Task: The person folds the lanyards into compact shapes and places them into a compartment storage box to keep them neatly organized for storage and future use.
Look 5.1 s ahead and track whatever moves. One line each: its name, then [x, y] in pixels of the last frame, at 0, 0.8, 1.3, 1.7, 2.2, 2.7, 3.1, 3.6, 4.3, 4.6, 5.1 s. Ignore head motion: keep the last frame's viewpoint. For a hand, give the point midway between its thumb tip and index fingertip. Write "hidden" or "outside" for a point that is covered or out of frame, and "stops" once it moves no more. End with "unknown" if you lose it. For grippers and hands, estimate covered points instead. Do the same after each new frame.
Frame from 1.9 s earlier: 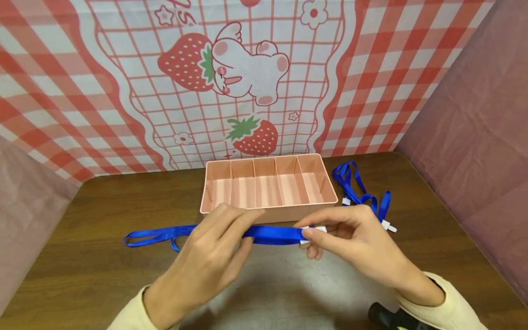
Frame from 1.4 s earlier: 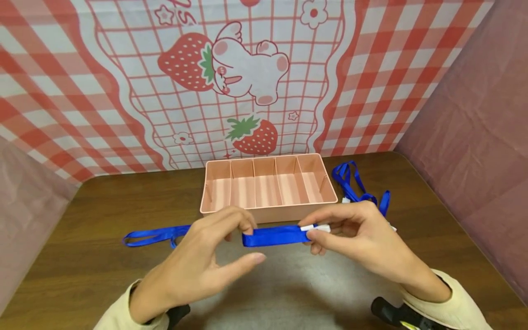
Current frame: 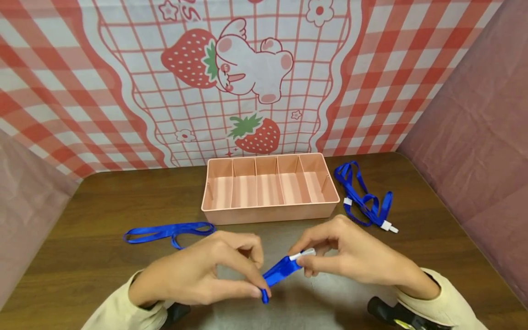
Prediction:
blue lanyard with white clip: [282, 270] [273, 253] [272, 248] [277, 246] [278, 244] [284, 239] [284, 242] [284, 245] [304, 198] [316, 185] [314, 196]
left hand: [269, 296] [287, 251] [283, 245] [283, 244] [284, 245] [289, 245] [281, 244] [285, 248] [268, 221] [243, 217] [239, 225]
right hand: [300, 260] [285, 249] [281, 241] [285, 241] [286, 242] [290, 239] [295, 239] [296, 245] [318, 202] [328, 187] [321, 197]

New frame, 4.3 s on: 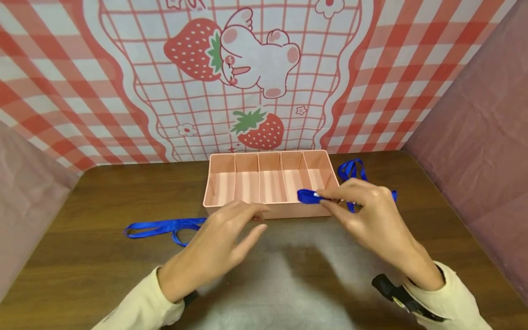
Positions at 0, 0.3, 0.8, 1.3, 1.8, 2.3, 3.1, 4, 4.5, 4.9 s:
blue lanyard with white clip: [311, 196] [321, 183] [318, 194] stops
blue lanyard with white clip: [170, 227] [170, 227] [170, 227] [170, 227] [170, 227] [172, 228] [184, 232] [287, 290] [271, 266] [307, 257]
left hand: [272, 219] [246, 214] [242, 222] [239, 221] [191, 218] [215, 242] [246, 254] [269, 232] [257, 227] [248, 218]
right hand: [324, 201] [333, 185] [325, 195] [328, 198] [325, 209] [292, 241] [261, 242] [273, 237] [275, 233] [285, 223]

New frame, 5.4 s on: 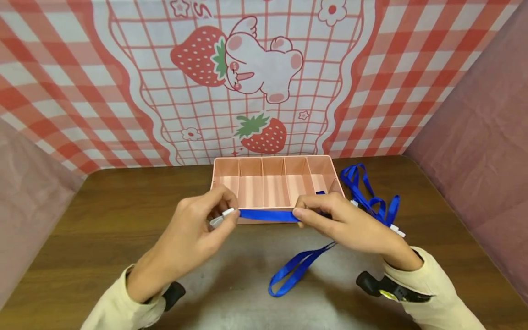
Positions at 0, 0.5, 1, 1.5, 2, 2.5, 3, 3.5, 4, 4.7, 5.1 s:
blue lanyard with white clip: [301, 225] [296, 214] [300, 197] [294, 190] [291, 184] [285, 183] [285, 180] [282, 178] [283, 170] [282, 185] [289, 176]
left hand: [242, 211] [229, 199] [218, 190] [208, 183] [198, 176] [187, 173] [191, 177] [186, 177] [184, 180] [181, 179] [184, 181]
right hand: [303, 219] [311, 218] [326, 203] [347, 194] [362, 190] [373, 192] [395, 182] [388, 168] [400, 157] [405, 186] [414, 166]

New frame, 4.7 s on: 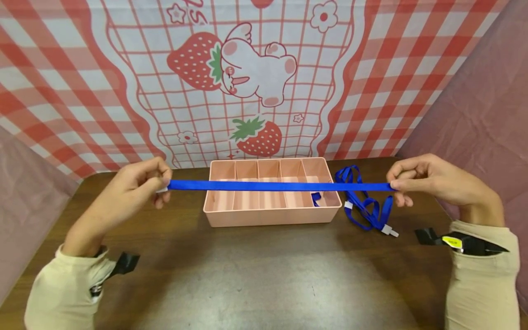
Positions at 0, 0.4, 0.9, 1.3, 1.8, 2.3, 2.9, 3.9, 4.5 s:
blue lanyard with white clip: [277, 186] [284, 177] [282, 181] [285, 184] [274, 193] [269, 202] [264, 223] [270, 256] [284, 260]
left hand: [177, 181] [181, 183] [183, 187] [188, 189] [168, 215] [169, 216] [168, 221] [217, 239] [265, 236]
right hand: [396, 186] [404, 167] [398, 173] [402, 167] [394, 167] [379, 181] [371, 192] [345, 223] [320, 229]

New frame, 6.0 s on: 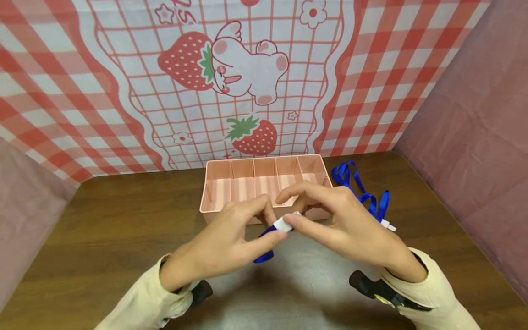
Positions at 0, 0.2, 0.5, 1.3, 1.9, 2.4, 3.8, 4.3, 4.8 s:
blue lanyard with white clip: [271, 240] [271, 231] [266, 230] [275, 235] [276, 230] [281, 225] [294, 218] [297, 212] [291, 203]
left hand: [288, 230] [294, 226] [290, 227] [287, 234] [285, 232] [278, 231] [268, 229] [265, 225] [253, 207]
right hand: [288, 213] [289, 210] [287, 210] [291, 217] [285, 219] [296, 215] [335, 204] [344, 195] [349, 188]

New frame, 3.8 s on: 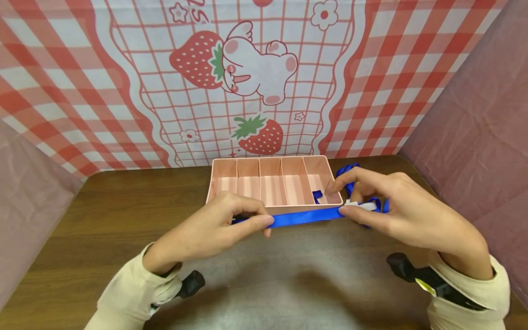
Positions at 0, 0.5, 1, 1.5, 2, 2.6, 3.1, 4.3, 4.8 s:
blue lanyard with white clip: [302, 217] [305, 212] [299, 202] [298, 214] [297, 210] [297, 201] [297, 203] [289, 235] [285, 220]
left hand: [276, 227] [273, 224] [262, 205] [248, 235] [250, 223] [257, 200] [255, 200] [285, 230] [288, 220]
right hand: [342, 204] [351, 196] [357, 189] [359, 193] [351, 196] [354, 194] [352, 192] [309, 223] [289, 216]

